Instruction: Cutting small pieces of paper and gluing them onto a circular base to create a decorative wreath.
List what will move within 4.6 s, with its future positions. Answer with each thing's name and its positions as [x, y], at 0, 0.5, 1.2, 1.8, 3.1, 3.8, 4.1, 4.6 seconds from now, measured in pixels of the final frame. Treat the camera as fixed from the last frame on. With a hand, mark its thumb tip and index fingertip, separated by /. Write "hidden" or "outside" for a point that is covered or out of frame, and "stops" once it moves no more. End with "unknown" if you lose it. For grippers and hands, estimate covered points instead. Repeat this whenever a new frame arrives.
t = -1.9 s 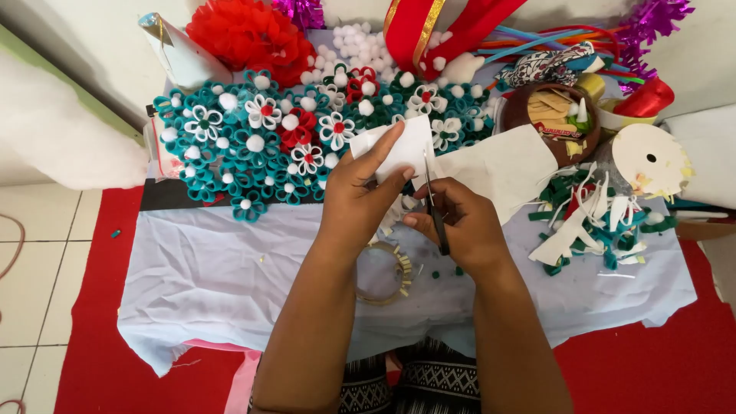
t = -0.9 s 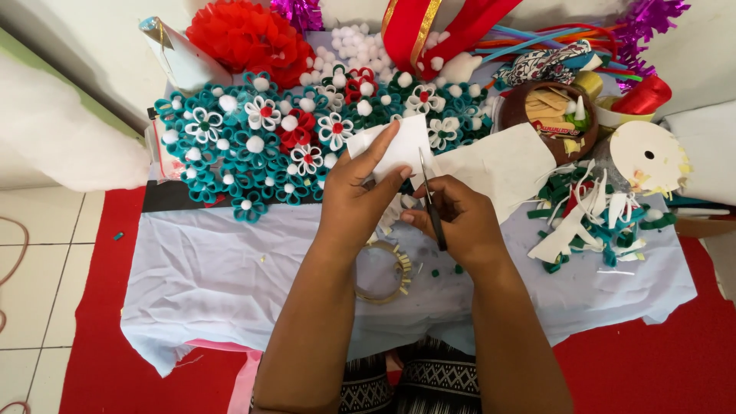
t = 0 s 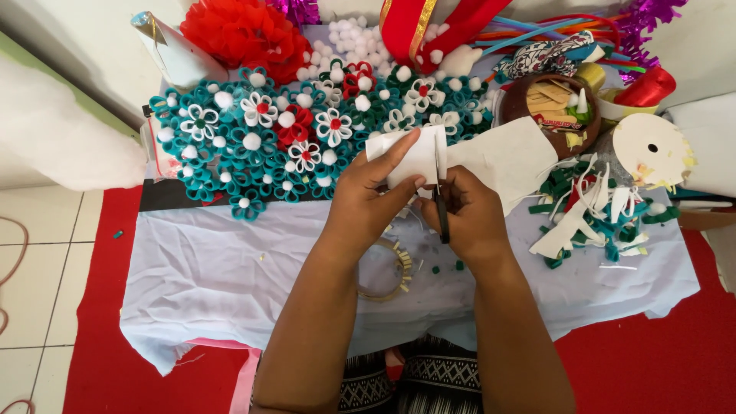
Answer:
black-handled scissors: [440, 193] [445, 195] [452, 193] [479, 181] [492, 151] [426, 211] [417, 209] [423, 206]
small white felt piece: [409, 155] [415, 161] [398, 152] [369, 147] [351, 136] [370, 142] [380, 137] [386, 142]
narrow white felt strip: hidden hidden [442, 156] [432, 136] [463, 162] hidden hidden hidden
left hand: [416, 183]/[409, 134] [421, 188]/[417, 142] [408, 168]/[407, 123] [380, 155]/[372, 122] [354, 146]/[349, 115] [388, 157]/[369, 119] [393, 160]/[375, 116] [402, 166]/[385, 121]
right hand: [421, 195]/[428, 189] [422, 198]/[427, 189] [434, 195]/[442, 179] [453, 187]/[469, 174] [472, 170]/[492, 140] [395, 219]/[412, 193] [389, 216]/[405, 200] [396, 211]/[410, 197]

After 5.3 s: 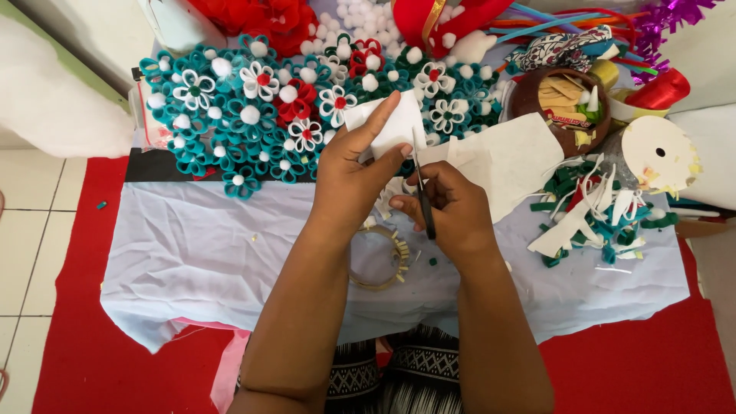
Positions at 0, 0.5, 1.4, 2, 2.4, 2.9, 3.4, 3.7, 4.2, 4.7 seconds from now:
black-handled scissors: [422, 192] [429, 190] [433, 187] [440, 187] [441, 188] [444, 190] [459, 184] [498, 171] [491, 176] [521, 162]
small white felt piece: [388, 123] [399, 131] [405, 136] [416, 145] [418, 149] [421, 151] [396, 136] [426, 171] [428, 184] [390, 140]
left hand: [399, 149]/[385, 98] [412, 161]/[402, 110] [417, 166]/[409, 111] [425, 175]/[422, 122] [427, 178]/[427, 124] [429, 177]/[428, 125] [399, 152]/[405, 112] [433, 178]/[437, 111] [429, 189]/[444, 131] [403, 144]/[376, 80]
right hand: [394, 200]/[408, 188] [400, 194]/[423, 178] [410, 190]/[444, 203] [420, 193]/[444, 199] [423, 192]/[440, 203] [426, 195]/[451, 215] [432, 184]/[459, 198] [457, 164]/[505, 160] [450, 178]/[492, 181] [496, 158]/[522, 168]

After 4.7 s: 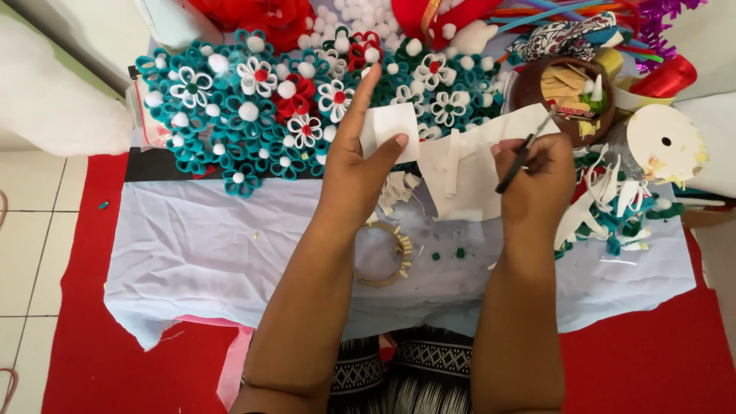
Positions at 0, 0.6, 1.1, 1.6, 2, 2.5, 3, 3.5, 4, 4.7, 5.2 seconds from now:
black-handled scissors: [523, 152] [489, 161] [506, 157] [436, 185] [442, 181] [442, 178] [441, 177] [447, 174] [448, 175] [457, 177] [458, 173]
small white felt piece: [391, 132] [423, 160] [430, 140] [399, 107] [403, 109] [403, 108] [402, 108] [413, 119] [417, 121] [424, 134] [424, 131]
left hand: [404, 136]/[376, 71] [437, 168]/[441, 98] [424, 154]/[426, 124] [405, 138]/[382, 90] [408, 141]/[388, 94] [408, 139]/[389, 88] [409, 138]/[388, 87] [416, 145]/[402, 95] [424, 154]/[413, 102] [431, 164]/[426, 111] [427, 164]/[422, 110]
right hand: [498, 148]/[525, 158] [457, 164]/[489, 171] [470, 148]/[503, 165] [404, 191]/[441, 185] [412, 185]/[444, 183] [412, 181]/[443, 185] [410, 182]/[446, 193] [415, 175]/[449, 188] [416, 173]/[450, 173] [418, 178]/[461, 126] [426, 169]/[448, 148]

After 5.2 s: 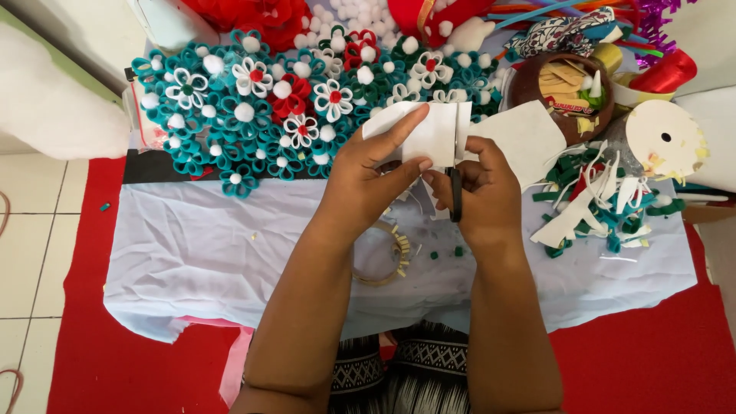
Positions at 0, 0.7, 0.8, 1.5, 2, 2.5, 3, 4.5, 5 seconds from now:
black-handled scissors: [454, 173] [470, 185] [467, 192] [430, 197] [436, 191] [435, 189] [433, 187] [448, 179] [451, 178]
small white felt piece: [419, 131] [402, 121] [395, 117] [392, 115] [398, 119] [395, 117] [394, 116] [416, 135] [420, 138]
narrow white felt strip: [463, 129] [463, 155] [457, 155] hidden hidden hidden hidden hidden hidden
left hand: [423, 165]/[417, 110] [410, 148]/[399, 104] [402, 142]/[393, 101] [407, 142]/[385, 95] [409, 144]/[388, 99] [411, 148]/[393, 102] [412, 149]/[395, 103] [433, 164]/[423, 112] [431, 163]/[425, 111]
right hand: [422, 169]/[445, 147] [443, 195]/[465, 184] [442, 206]/[470, 181] [401, 201]/[418, 183] [410, 196]/[421, 182] [408, 192]/[420, 180] [406, 187]/[419, 179] [415, 179]/[437, 146] [421, 173]/[434, 175]

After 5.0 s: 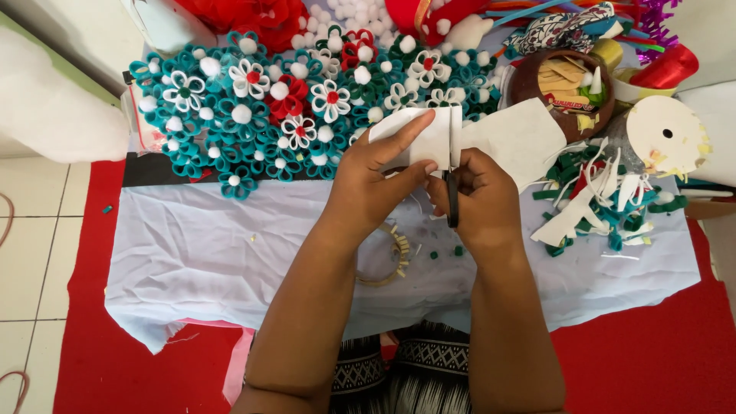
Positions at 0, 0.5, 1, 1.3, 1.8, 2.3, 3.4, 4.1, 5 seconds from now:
black-handled scissors: [451, 177] [458, 179] [478, 195] [431, 196] [432, 190] [431, 186] [445, 178] [444, 178] [466, 201]
small white felt piece: [419, 137] [413, 136] [392, 125] [395, 122] [395, 123] [392, 121] [413, 138] [413, 139] [393, 123]
narrow white felt strip: hidden [465, 132] [462, 160] hidden hidden hidden hidden hidden hidden
narrow white felt strip: hidden hidden hidden hidden hidden hidden hidden [450, 136] [460, 159]
left hand: [430, 162]/[423, 109] [428, 158]/[422, 107] [407, 138]/[396, 99] [411, 143]/[386, 93] [410, 145]/[384, 93] [408, 142]/[381, 92] [431, 161]/[415, 107] [429, 162]/[413, 107] [401, 140]/[389, 100]
right hand: [421, 172]/[434, 174] [434, 182]/[443, 178] [444, 208]/[473, 181] [401, 201]/[416, 187] [400, 195]/[415, 187] [401, 195]/[416, 187] [422, 184]/[466, 123] [418, 176]/[437, 171] [434, 210]/[451, 192]

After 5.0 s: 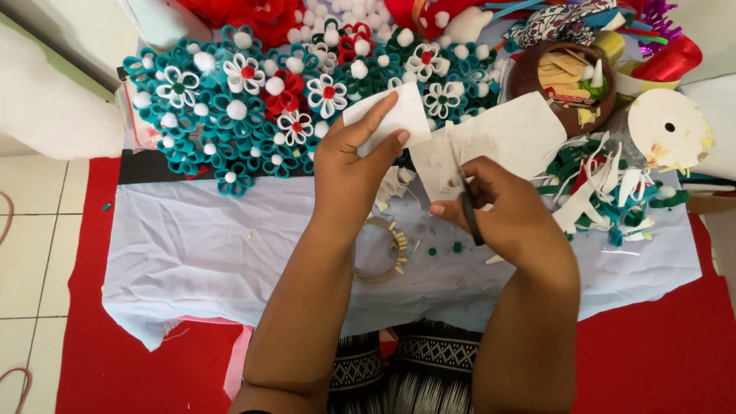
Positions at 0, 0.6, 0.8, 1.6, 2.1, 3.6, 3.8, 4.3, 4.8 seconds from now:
black-handled scissors: [466, 195] [479, 188] [488, 199] [428, 188] [430, 181] [440, 174] [444, 174] [442, 173] [451, 173]
small white felt piece: [391, 117] [384, 111] [387, 111] [392, 117] [392, 113] [410, 130] [414, 131] [412, 132] [407, 131]
left hand: [399, 135]/[387, 93] [399, 129]/[380, 90] [403, 131]/[384, 89] [407, 144]/[388, 97] [410, 136]/[386, 81] [431, 161]/[418, 103] [433, 160]/[422, 103] [430, 156]/[420, 97] [428, 153]/[419, 94]
right hand: [433, 206]/[450, 187] [444, 195]/[485, 134] [450, 212]/[481, 170] [394, 185]/[410, 177] [398, 184]/[413, 180] [411, 177]/[440, 137] [419, 176]/[447, 130] [416, 171]/[433, 170] [421, 177]/[436, 171]

